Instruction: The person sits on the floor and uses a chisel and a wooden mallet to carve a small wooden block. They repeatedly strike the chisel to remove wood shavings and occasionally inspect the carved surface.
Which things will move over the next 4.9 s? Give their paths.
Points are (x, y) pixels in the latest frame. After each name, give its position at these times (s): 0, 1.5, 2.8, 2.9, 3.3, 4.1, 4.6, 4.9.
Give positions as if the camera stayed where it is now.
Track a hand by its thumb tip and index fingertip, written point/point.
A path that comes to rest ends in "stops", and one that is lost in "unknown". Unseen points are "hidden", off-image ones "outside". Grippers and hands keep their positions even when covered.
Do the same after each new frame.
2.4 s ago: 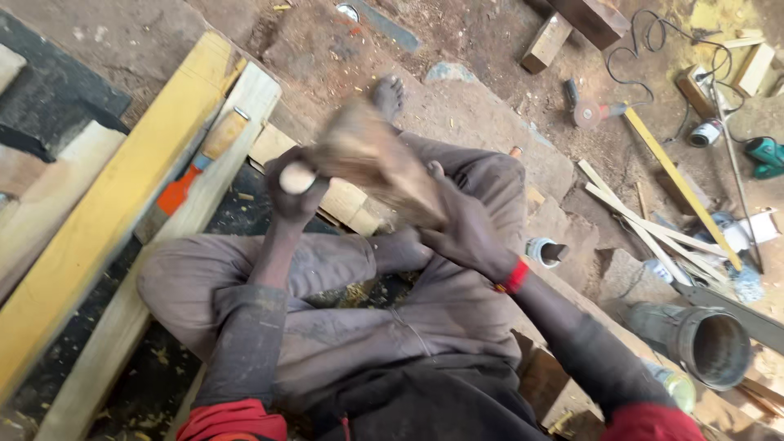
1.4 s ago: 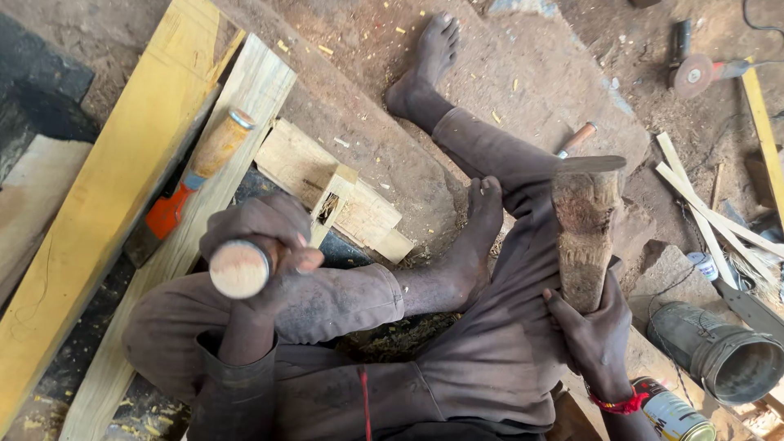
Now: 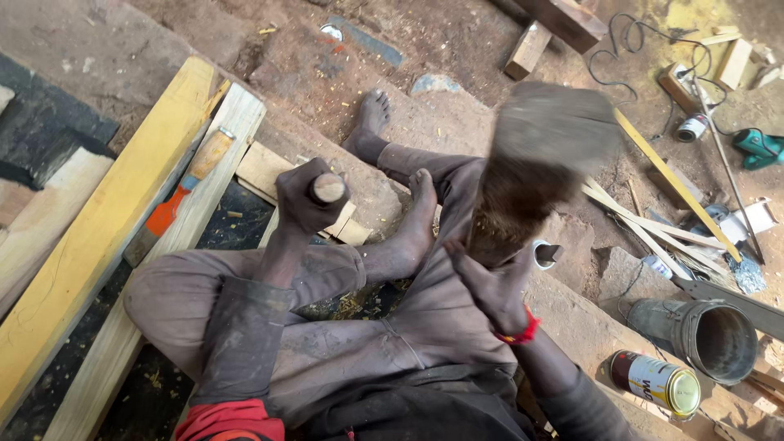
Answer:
wooden mallet: (527, 178) (492, 198) (503, 204) (504, 200) (504, 195) (515, 190) (525, 170) (637, 153)
narrow chisel with brown wooden handle: (326, 191) (246, 179) (245, 123) (260, 143) (259, 157) (394, 161) (379, 151) (376, 147)
left hand: (347, 177)/(328, 183) (275, 157)/(263, 166) (236, 122)/(251, 105) (263, 134)/(269, 120) (301, 141)/(292, 159) (434, 141)/(411, 137) (410, 126)/(389, 128) (401, 117)/(388, 123)
right hand: (454, 252)/(463, 246) (472, 243)/(487, 236) (485, 243)/(496, 237) (486, 241)/(497, 234) (487, 236)/(499, 230) (501, 230)/(514, 223) (505, 215)/(515, 212) (563, 170)/(569, 152)

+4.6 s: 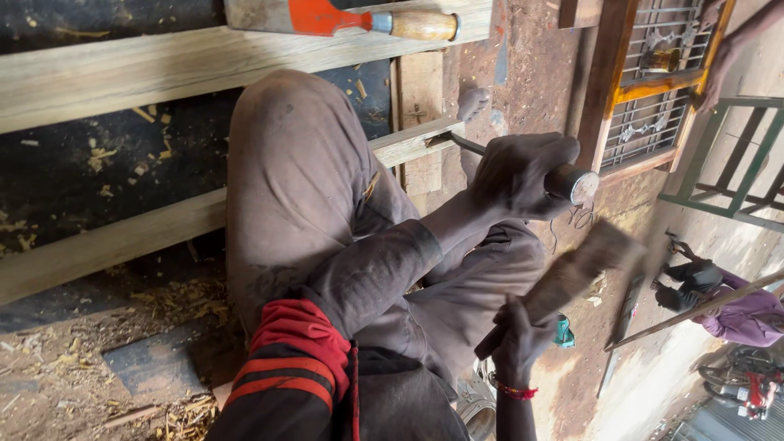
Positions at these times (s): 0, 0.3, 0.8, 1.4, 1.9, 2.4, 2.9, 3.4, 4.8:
wooden mallet: (564, 282) (695, 363) (693, 305) (701, 295) (582, 205) (602, 214) (712, 380) (617, 292) (579, 199)
narrow chisel with brown wooden handle: (527, 169) (537, 171) (531, 167) (518, 155) (497, 152) (503, 153) (511, 177) (508, 170) (487, 154)
left hand: (576, 183)/(561, 166) (602, 177)/(576, 166) (598, 174)/(556, 167) (581, 158)/(550, 155) (561, 149)/(537, 149) (561, 155)/(545, 150) (562, 193)/(557, 178) (558, 188)/(539, 179) (570, 147)/(540, 152)
right hand: (515, 295)/(521, 299) (625, 321)/(640, 314) (570, 290)/(589, 275) (564, 288)/(595, 275) (531, 269)/(547, 262) (522, 271)/(539, 263) (612, 328)/(668, 352) (518, 296)/(533, 282) (525, 266)/(552, 251)

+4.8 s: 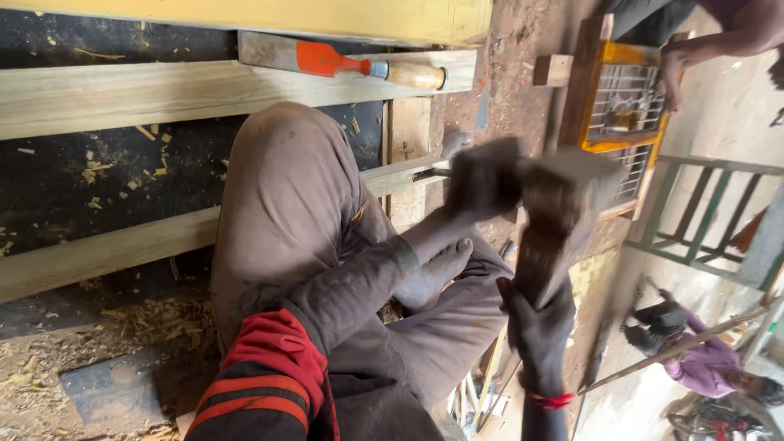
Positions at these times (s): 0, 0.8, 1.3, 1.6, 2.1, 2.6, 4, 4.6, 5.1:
wooden mallet: (554, 227) (578, 260) (508, 296) (489, 302) (481, 286) (482, 307) (468, 292) stops
narrow chisel with brown wooden handle: (478, 178) (496, 173) (532, 79) (333, 40) outside stops
wide orange chisel with wooden handle: (348, 65) (348, 65) (348, 65) (348, 65) (348, 65) (355, 42) (657, 103) (629, 120) (638, 136)
pale wooden strip with mortise slot: (390, 179) (390, 179) (390, 179) (390, 179) (400, 162) (419, 143) stops
left hand: (547, 178)/(522, 182) (545, 189)/(520, 175) (531, 108)/(526, 41) (361, 62)/(364, 38) (341, 158)/(336, 139) (399, 59)/(398, 32) (540, 81)/(534, 62) (535, 103)/(518, 89) (539, 143)/(524, 129)
right hand: (506, 287)/(530, 274) (487, 284)/(499, 275) (469, 330)/(480, 331) (451, 331)/(456, 336) (445, 323)/(451, 319) (443, 334)/(449, 331) (436, 316)/(441, 321) stops

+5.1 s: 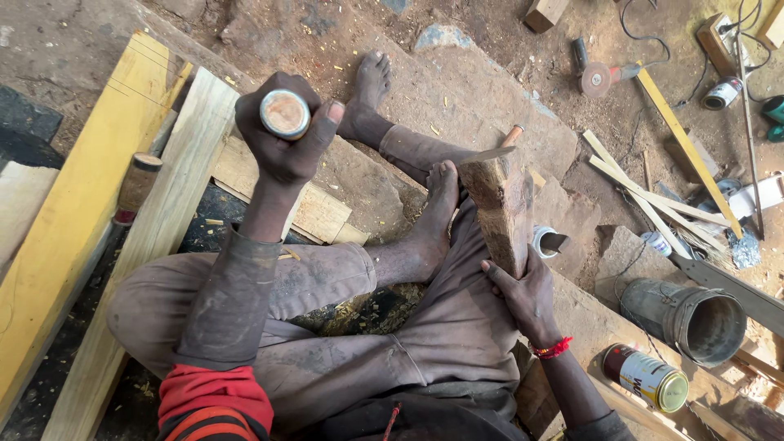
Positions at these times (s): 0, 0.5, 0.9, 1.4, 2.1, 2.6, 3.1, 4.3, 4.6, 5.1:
wooden mallet: (500, 208) (502, 209) (499, 212) (501, 203) (463, 160) (366, 127) (505, 176) (322, 104) (381, 129) (472, 168)
wide orange chisel with wooden handle: (287, 119) (292, 117) (259, 103) (294, 116) (343, 135) (321, 122) (301, 110) hidden hidden hidden
left hand: (336, 105)/(313, 113) (341, 107)/(316, 116) (286, 83)/(256, 91) (324, 105)/(291, 99) (334, 98)/(313, 86) (304, 79)/(277, 55) (298, 75)/(242, 48) (265, 75)/(211, 39) (256, 71)/(197, 33) (282, 96)/(204, 40)
right hand: (484, 263)/(499, 254) (486, 264)/(503, 260) (483, 264)/(500, 256) (486, 258)/(507, 238) (452, 230)/(529, 160) (411, 226)/(452, 169) (490, 264)/(579, 174) (375, 206)/(430, 122) (418, 254)/(468, 185) (467, 280)/(543, 194)

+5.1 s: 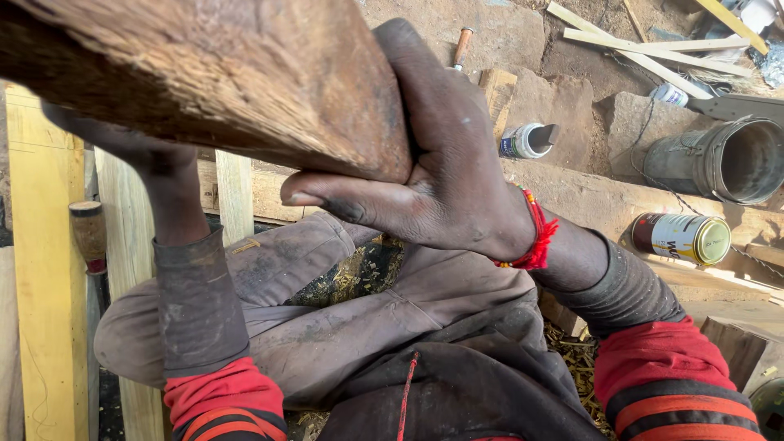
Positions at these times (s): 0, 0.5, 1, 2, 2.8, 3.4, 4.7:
wooden mallet: (233, 80) (176, 72) (133, 75) (210, 5) outside (212, 45) (260, 86)
wide orange chisel with wooden handle: hidden hidden hidden (167, 83) (209, 104) hidden (145, 152)
left hand: (150, 97)/(37, 74) (148, 85)/(50, 59) (150, 94)/(68, 68) (156, 47)/(74, 12) (138, 20)/(83, 19) (141, 94)/(102, 101) (180, 98)/(160, 110)
right hand: (313, 206)/(349, 76) (304, 191)/(341, 103) (273, 168)/(291, 75) (274, 81)/outside (295, 73)/outside (307, 84)/outside (342, 151)/(350, 86)

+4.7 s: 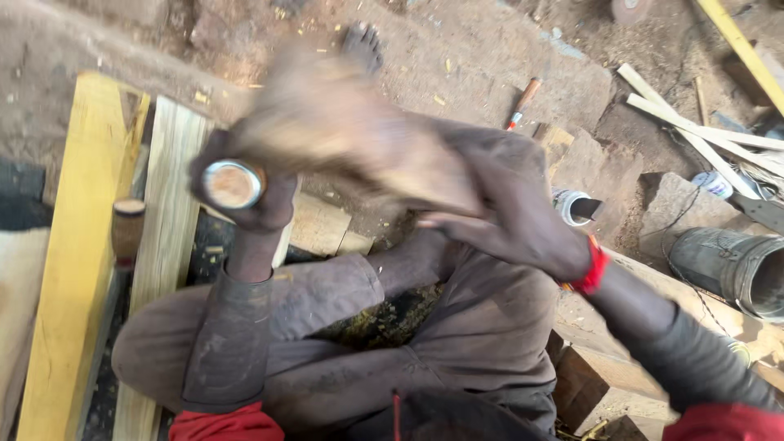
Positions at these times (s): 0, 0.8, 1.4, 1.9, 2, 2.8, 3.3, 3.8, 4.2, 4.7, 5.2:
wooden mallet: (361, 141) (514, 207) (542, 227) (530, 200) (524, 203) (543, 207) (523, 191) (526, 172) (524, 185) (524, 198) (622, 216)
wide orange chisel with wooden handle: (235, 186) (430, 275) (504, 296) (491, 270) (488, 277) (505, 278) (496, 263) (494, 270) (246, 175) (270, 187) (306, 183)
pale wooden strip with mortise slot: (283, 243) (283, 243) (283, 243) (301, 205) (300, 204) (290, 190) (309, 213) (309, 213) (309, 213) (309, 213) hidden
left hand: (282, 139)/(258, 145) (479, 292)/(470, 286) (539, 398)/(551, 393) (305, 213)/(252, 168) (300, 219)/(257, 181) (286, 222)/(262, 198) (295, 229)/(275, 199) (522, 315)/(543, 283) (273, 158)/(244, 143) (321, 171)/(295, 169) (349, 170)/(324, 176)
right hand: (427, 228)/(449, 160) (523, 255)/(513, 245) (522, 289)/(498, 267) (494, 264)/(475, 240) (495, 269)/(489, 230) (506, 266)/(498, 236) (499, 252)/(487, 224) (503, 250)/(494, 231) (507, 234)/(498, 218) (501, 237)/(498, 222) (532, 307)/(541, 263)

